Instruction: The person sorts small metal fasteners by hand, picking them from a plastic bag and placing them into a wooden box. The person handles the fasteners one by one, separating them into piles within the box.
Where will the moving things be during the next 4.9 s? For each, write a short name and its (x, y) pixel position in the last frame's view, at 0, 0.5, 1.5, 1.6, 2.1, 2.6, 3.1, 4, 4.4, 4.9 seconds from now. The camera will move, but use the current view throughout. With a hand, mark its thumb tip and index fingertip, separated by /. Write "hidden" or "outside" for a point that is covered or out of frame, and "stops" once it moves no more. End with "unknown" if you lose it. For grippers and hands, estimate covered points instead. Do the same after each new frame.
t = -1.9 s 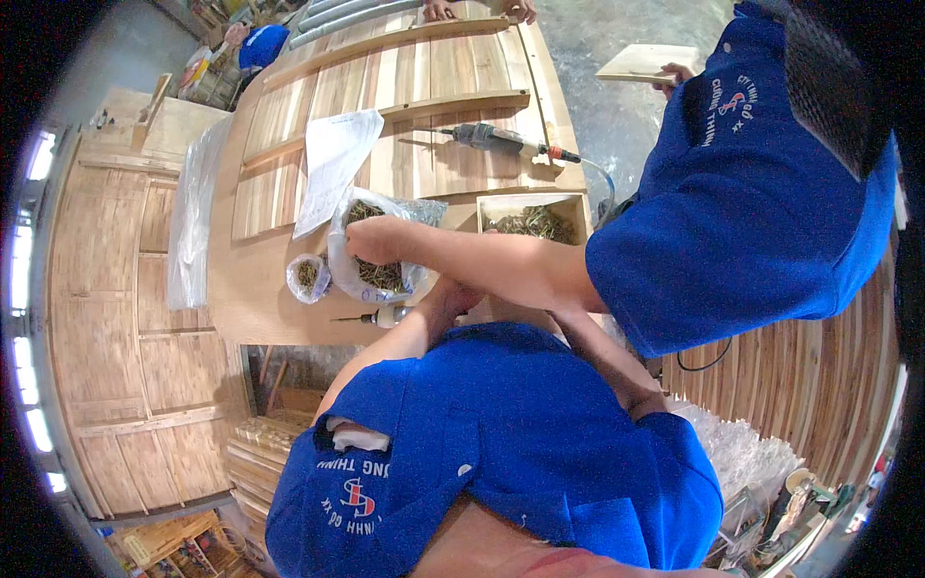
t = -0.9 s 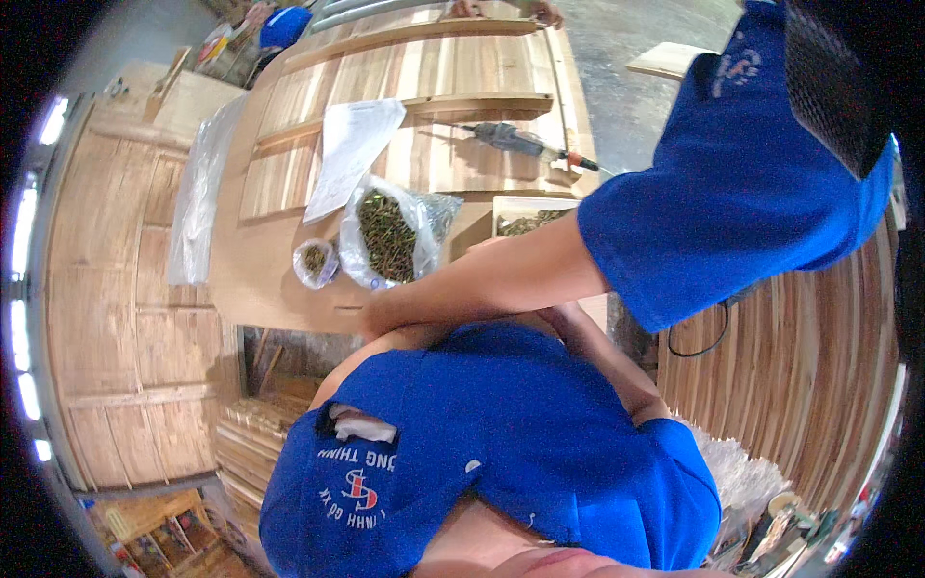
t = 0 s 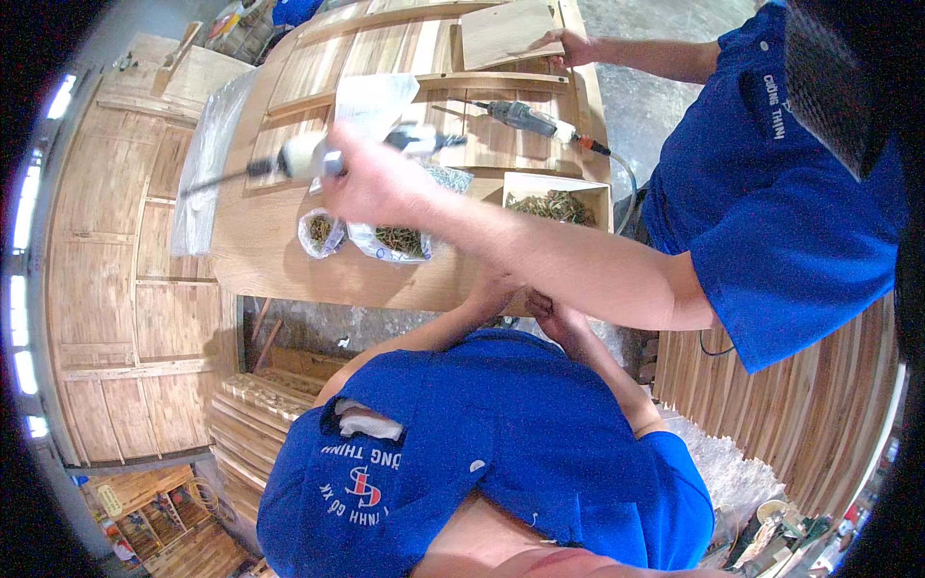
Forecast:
small bunch of brass screws: (538, 301) (538, 276) (555, 254) (554, 254) (558, 240) (539, 240) (539, 242) (542, 238) (557, 240) (551, 240)
left hand: (535, 266)/(534, 261) (537, 263)/(532, 256) (489, 182)/(497, 175) (490, 184)/(498, 176) (504, 203)/(515, 202) (525, 233)/(525, 237) (530, 232)/(527, 231) (534, 220)/(519, 218) (476, 186)/(482, 180) (498, 204)/(507, 202)
right hand: (542, 266)/(536, 278) (544, 256)/(538, 269) (556, 239)/(552, 236) (554, 240)/(550, 237) (558, 233)/(558, 231) (549, 242)/(550, 241) (547, 240)/(545, 242) (561, 244)/(553, 231) (564, 233)/(554, 231) (556, 232)/(551, 236)

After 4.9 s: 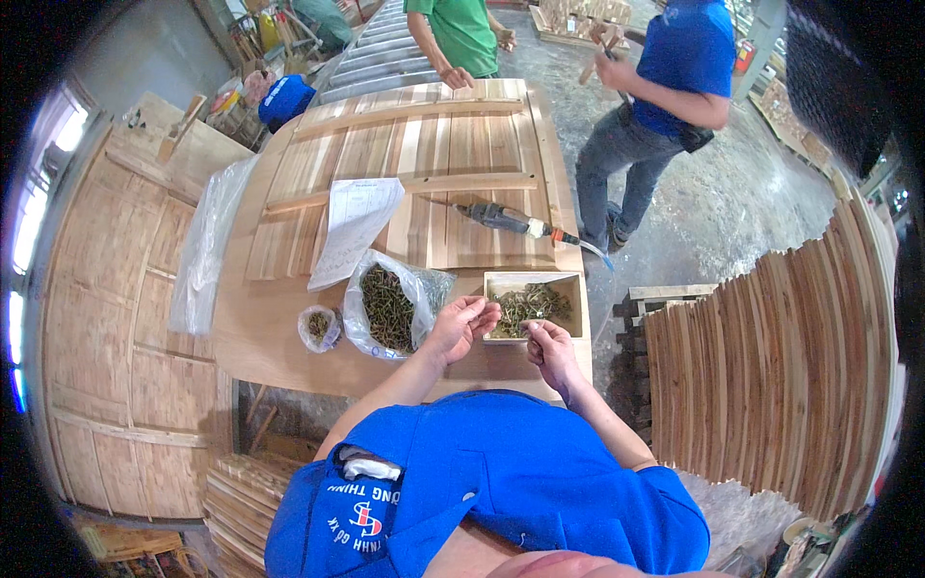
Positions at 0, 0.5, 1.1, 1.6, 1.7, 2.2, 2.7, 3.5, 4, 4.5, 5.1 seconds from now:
left hand: (480, 302)/(488, 299) (521, 337)/(520, 337) (524, 337)/(520, 335) (521, 328)/(515, 329) (519, 324)/(510, 326) (519, 320)/(512, 317) (513, 319)/(513, 313) (512, 312)/(502, 310) (489, 313)/(495, 304) (490, 314)/(495, 309) (507, 326)/(511, 322)

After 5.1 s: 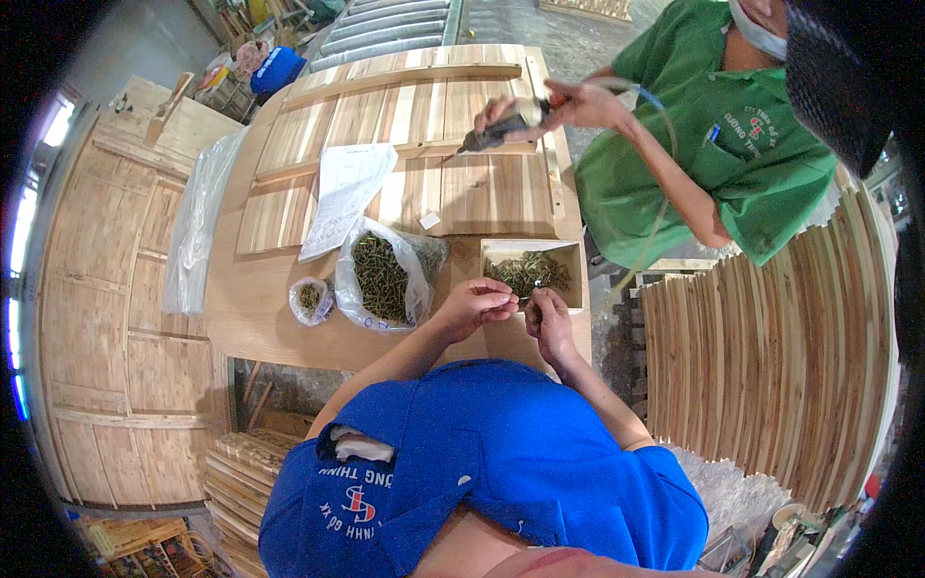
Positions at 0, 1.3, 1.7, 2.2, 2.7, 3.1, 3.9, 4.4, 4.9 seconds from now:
left hand: (505, 295)/(509, 292) (513, 297)/(509, 295) (518, 294)/(508, 296) (508, 281)/(494, 280) (494, 285)/(494, 281) (493, 282)/(498, 282) (509, 296)/(512, 296) (508, 293)/(509, 292) (509, 290)/(495, 291)
right hand: (537, 290)/(536, 303) (526, 296)/(522, 308) (525, 296)/(516, 310) (525, 311)/(521, 297) (530, 301)/(523, 288) (528, 304)/(520, 290) (526, 298)/(522, 296) (522, 301)/(519, 301) (526, 295)/(523, 296)

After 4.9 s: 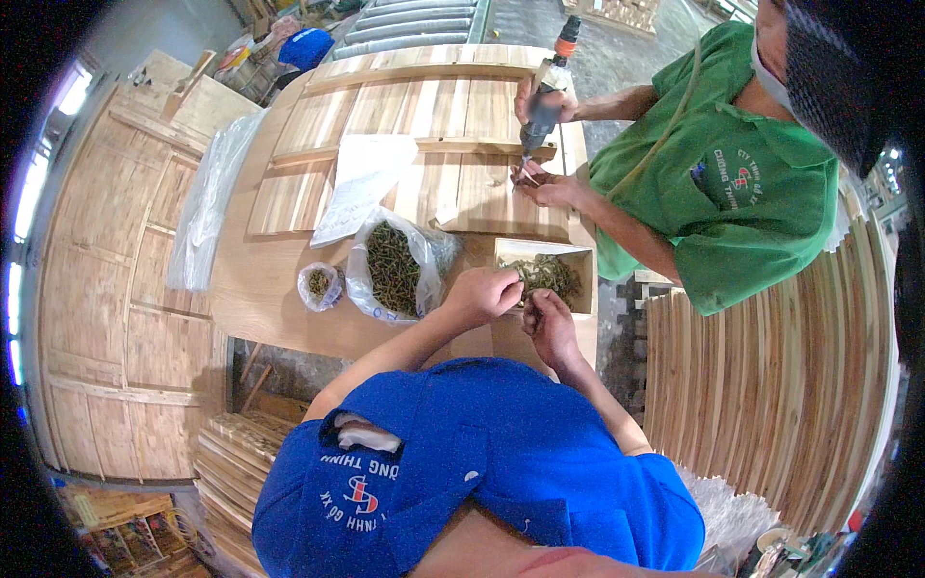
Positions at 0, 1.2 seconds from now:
small bunch of brass screws: (526, 303) (547, 296)
right hand: (536, 297)/(534, 298) (553, 296)/(554, 288)

